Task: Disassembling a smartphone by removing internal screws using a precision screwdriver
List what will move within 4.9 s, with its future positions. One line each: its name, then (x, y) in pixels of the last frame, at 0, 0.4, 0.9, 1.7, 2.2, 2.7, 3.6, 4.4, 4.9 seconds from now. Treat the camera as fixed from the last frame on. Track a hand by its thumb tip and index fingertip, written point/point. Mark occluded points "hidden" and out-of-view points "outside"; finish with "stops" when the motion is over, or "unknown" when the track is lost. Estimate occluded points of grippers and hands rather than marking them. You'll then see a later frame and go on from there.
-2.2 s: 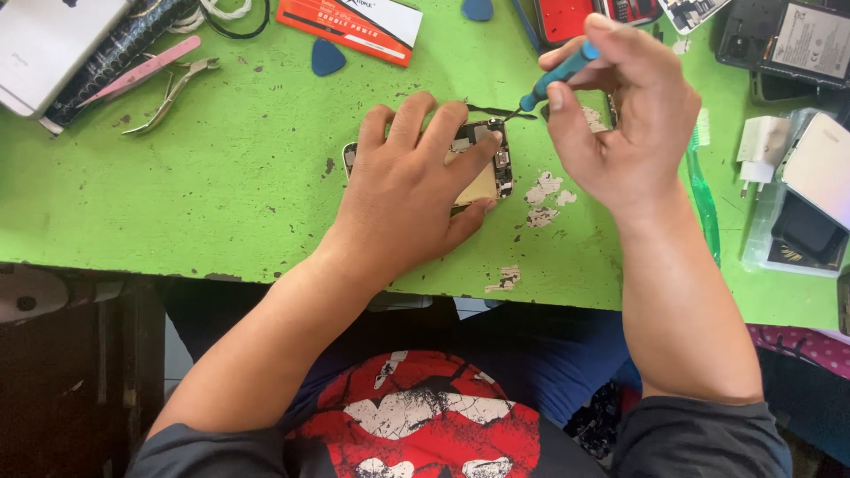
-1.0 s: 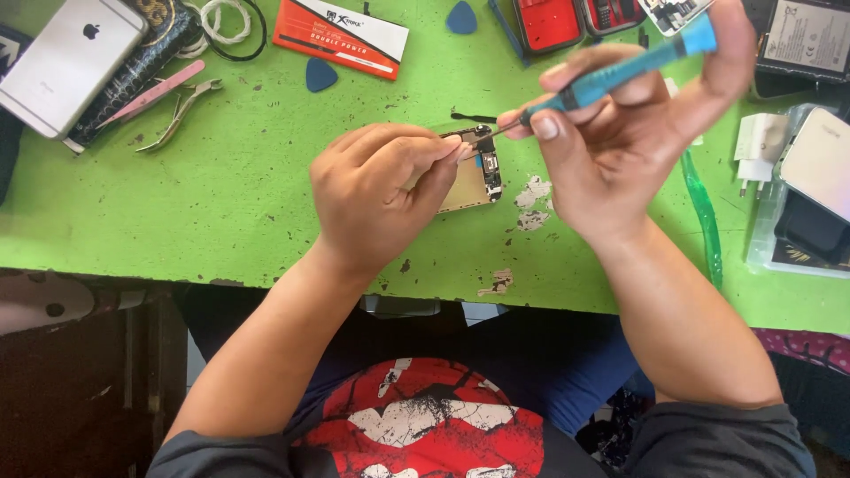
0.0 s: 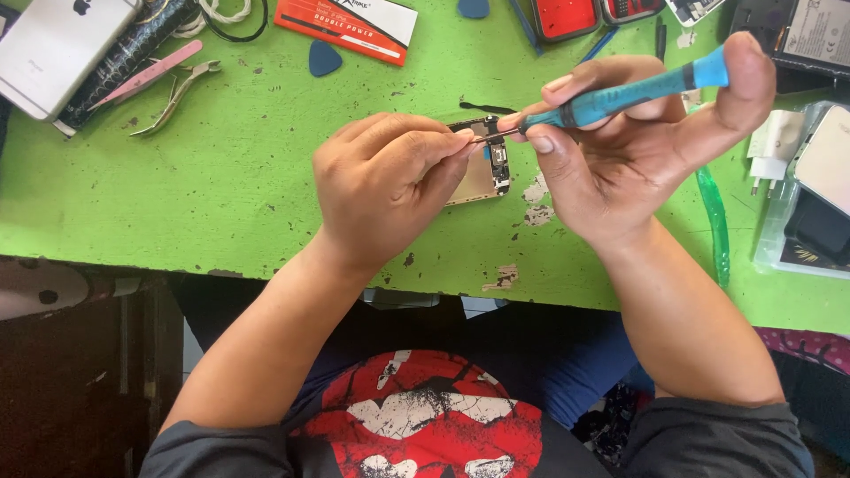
blue precision screwdriver: (611, 101) (605, 100) (650, 59) outside outside (644, 24) (644, 38) (613, 41) (579, 43)
opened smartphone chassis: (424, 169) (424, 169) (424, 169) (475, 61) (475, 34) (478, 18) (495, 10) (487, 14) (467, 21)
left hand: (471, 139)/(462, 149) (475, 137)/(464, 140) (448, 221)/(418, 114) (487, 93)/(500, 17) outside (461, 79)/outside (453, 127)/outside (445, 132)/outside (458, 129)/outside
right hand: (540, 124)/(730, 61) (536, 123)/(718, 60) (578, 74)/(786, 26) outside (608, 23)/outside (595, 37)/outside (584, 54)/outside (562, 58)/outside (575, 65)/(706, 1)

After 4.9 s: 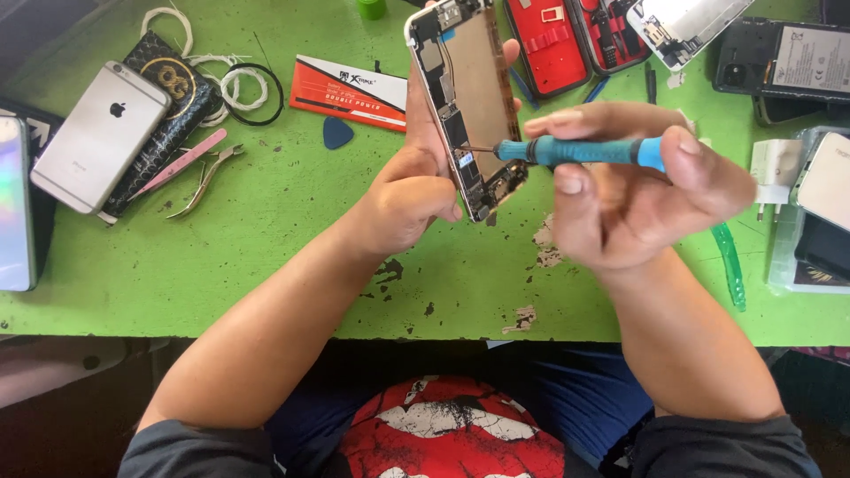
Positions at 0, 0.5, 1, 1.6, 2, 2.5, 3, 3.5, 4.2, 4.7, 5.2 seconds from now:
blue precision screwdriver: (571, 151) (564, 142) (548, 145) (541, 153) (546, 158) (541, 166) (524, 176) (532, 171) (543, 159) stops
opened smartphone chassis: (466, 106) (462, 100) (449, 89) (457, 91) (464, 93) (467, 92) (472, 96) (468, 93) (447, 96) stops
left hand: (466, 199)/(450, 46) (444, 172)/(445, 26) (383, 83)/(465, 24) (377, 73)/(479, 31) (383, 76)/(485, 34) (390, 72)/(493, 34) (384, 61)/(507, 35) (417, 67)/(500, 37) (412, 57)/(488, 50) (392, 61)/(474, 23) (400, 60)/(471, 23)
right hand: (570, 158)/(679, 138) (566, 150)/(588, 138) (567, 135)/(590, 148) (533, 158)/(549, 142) (519, 176)/(566, 153) (507, 180)/(563, 161) (506, 187)/(549, 175) (511, 183)/(554, 169) (513, 185)/(562, 146) (520, 177)/(563, 149) (510, 184)/(559, 146)

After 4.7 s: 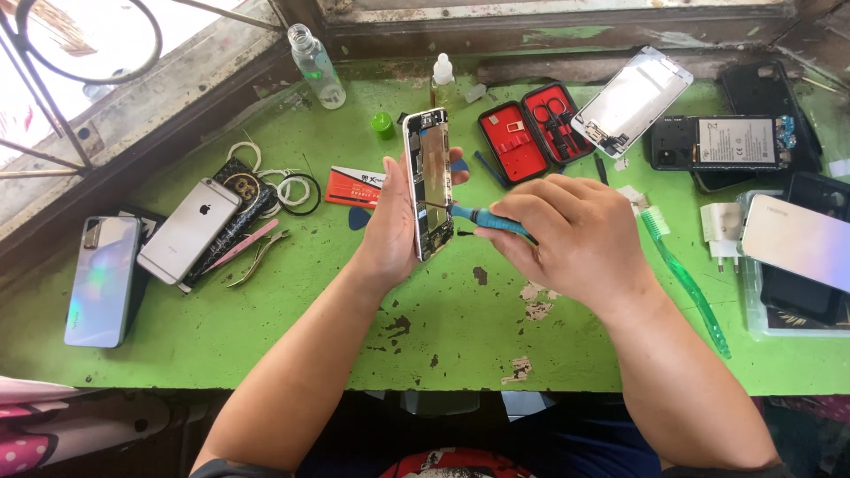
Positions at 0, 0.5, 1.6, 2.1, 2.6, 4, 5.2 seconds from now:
left hand: (385, 162)/(443, 135) (391, 161)/(442, 135) (395, 157)/(443, 135) (385, 155)/(443, 133) (376, 162)/(449, 142) (360, 168)/(447, 144) (369, 169)/(447, 147)
right hand: (477, 231)/(505, 210) (470, 237)/(501, 208) (480, 228)/(499, 205) (474, 233)/(497, 204) (477, 243)/(499, 216) (482, 239)/(496, 224) (480, 242)/(493, 233)

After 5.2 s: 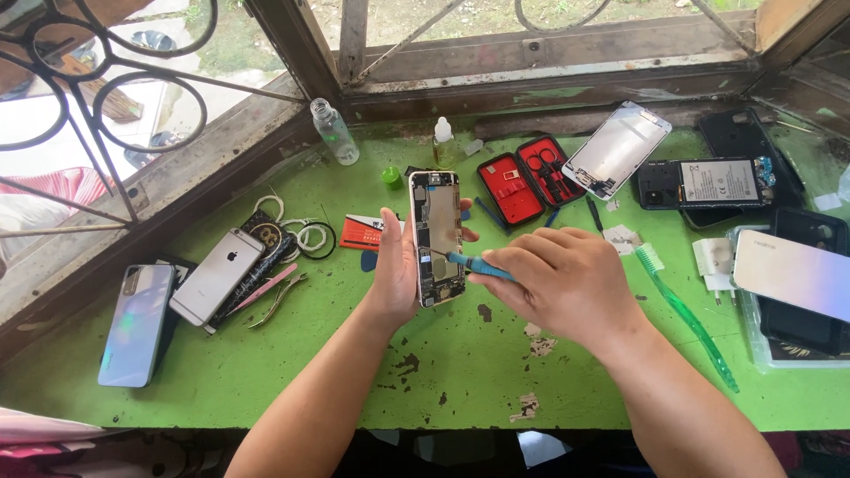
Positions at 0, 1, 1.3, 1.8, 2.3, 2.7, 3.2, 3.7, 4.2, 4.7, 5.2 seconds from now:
blue precision screwdriver: (486, 268) (596, 149) (614, 147) (642, 135) (627, 136) (621, 137) (624, 138) (613, 155) (595, 195) (585, 198) (576, 197)
opened smartphone chassis: (437, 238) (463, 318) (474, 314) stops
left hand: (382, 212)/(451, 191) (508, 349)/(496, 272) (518, 356)/(511, 280) (539, 237)/(520, 186) (543, 251)/(517, 193) (549, 252)/(526, 198) (514, 199)/(528, 184) (500, 206)/(503, 200) (480, 231)/(474, 225) stops
right hand: (483, 275)/(495, 266) (576, 161)/(625, 103) (588, 160)/(664, 106) (605, 151)/(695, 103) (591, 157)/(673, 106) (586, 160)/(660, 106) (596, 153)/(677, 103) (573, 172)/(688, 116) (542, 208)/(668, 162) (536, 216)/(668, 176) (528, 217)/(649, 172)

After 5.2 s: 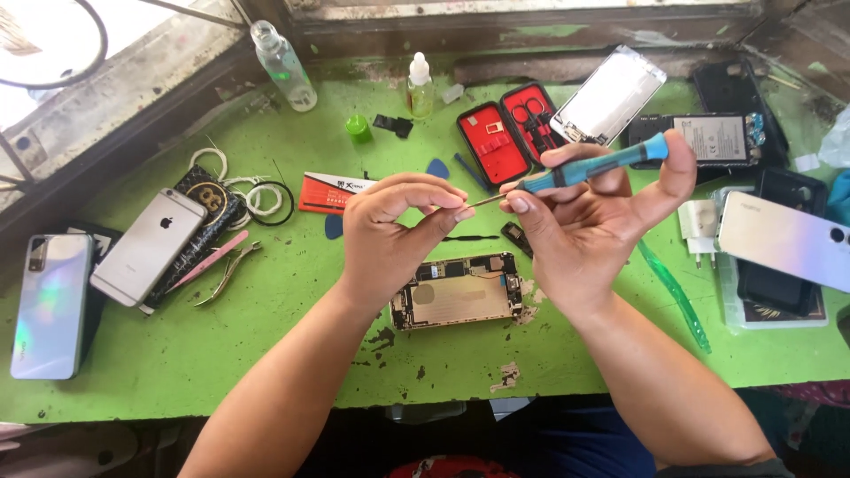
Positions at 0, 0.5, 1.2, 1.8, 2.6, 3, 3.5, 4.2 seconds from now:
blue precision screwdriver: (578, 171) (566, 177) (565, 175) (560, 175) (575, 154) (596, 145) (584, 160) (533, 203)
opened smartphone chassis: (454, 291) (454, 291) (454, 291) (454, 291) (454, 291) (453, 288) (437, 195) (440, 197)
left hand: (471, 212)/(461, 208) (471, 210)/(458, 205) (474, 209)/(461, 204) (477, 213)/(463, 205) (472, 331)/(443, 249) (455, 321)/(452, 260) (439, 216)/(443, 178) (361, 179)/(461, 180)
right hand: (519, 191)/(668, 146) (511, 193)/(653, 159) (511, 191)/(648, 154) (505, 194)/(636, 152) (525, 171)/(655, 126) (546, 157)/(673, 115) (545, 168)/(666, 128) (489, 219)/(596, 194)

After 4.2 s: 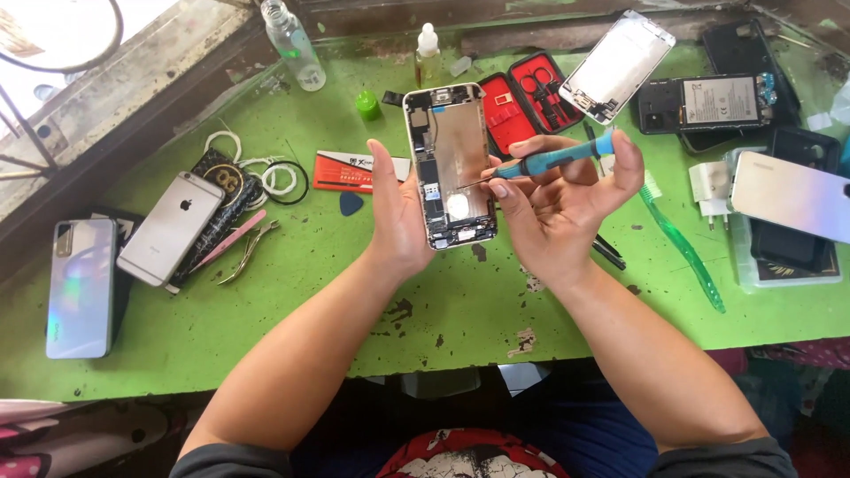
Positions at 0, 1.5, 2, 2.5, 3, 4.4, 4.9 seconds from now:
blue precision screwdriver: (545, 161) (535, 164) (533, 166) (533, 165) (568, 132) (545, 147) (521, 172)
opened smartphone chassis: (450, 166) (473, 178) (471, 180) (471, 180) (458, 173) (375, 132) (365, 127)
left hand: (373, 147)/(470, 146) (438, 160)/(494, 147) (438, 158)/(490, 144) (442, 157)/(489, 141) (423, 150)/(489, 142) (336, 137)/(400, 96) (335, 140)/(392, 93)
right hand: (500, 182)/(609, 143) (507, 174)/(613, 150) (506, 175)/(612, 150) (508, 173)/(611, 151) (537, 145)/(657, 110) (522, 159)/(626, 120) (498, 181)/(582, 161)

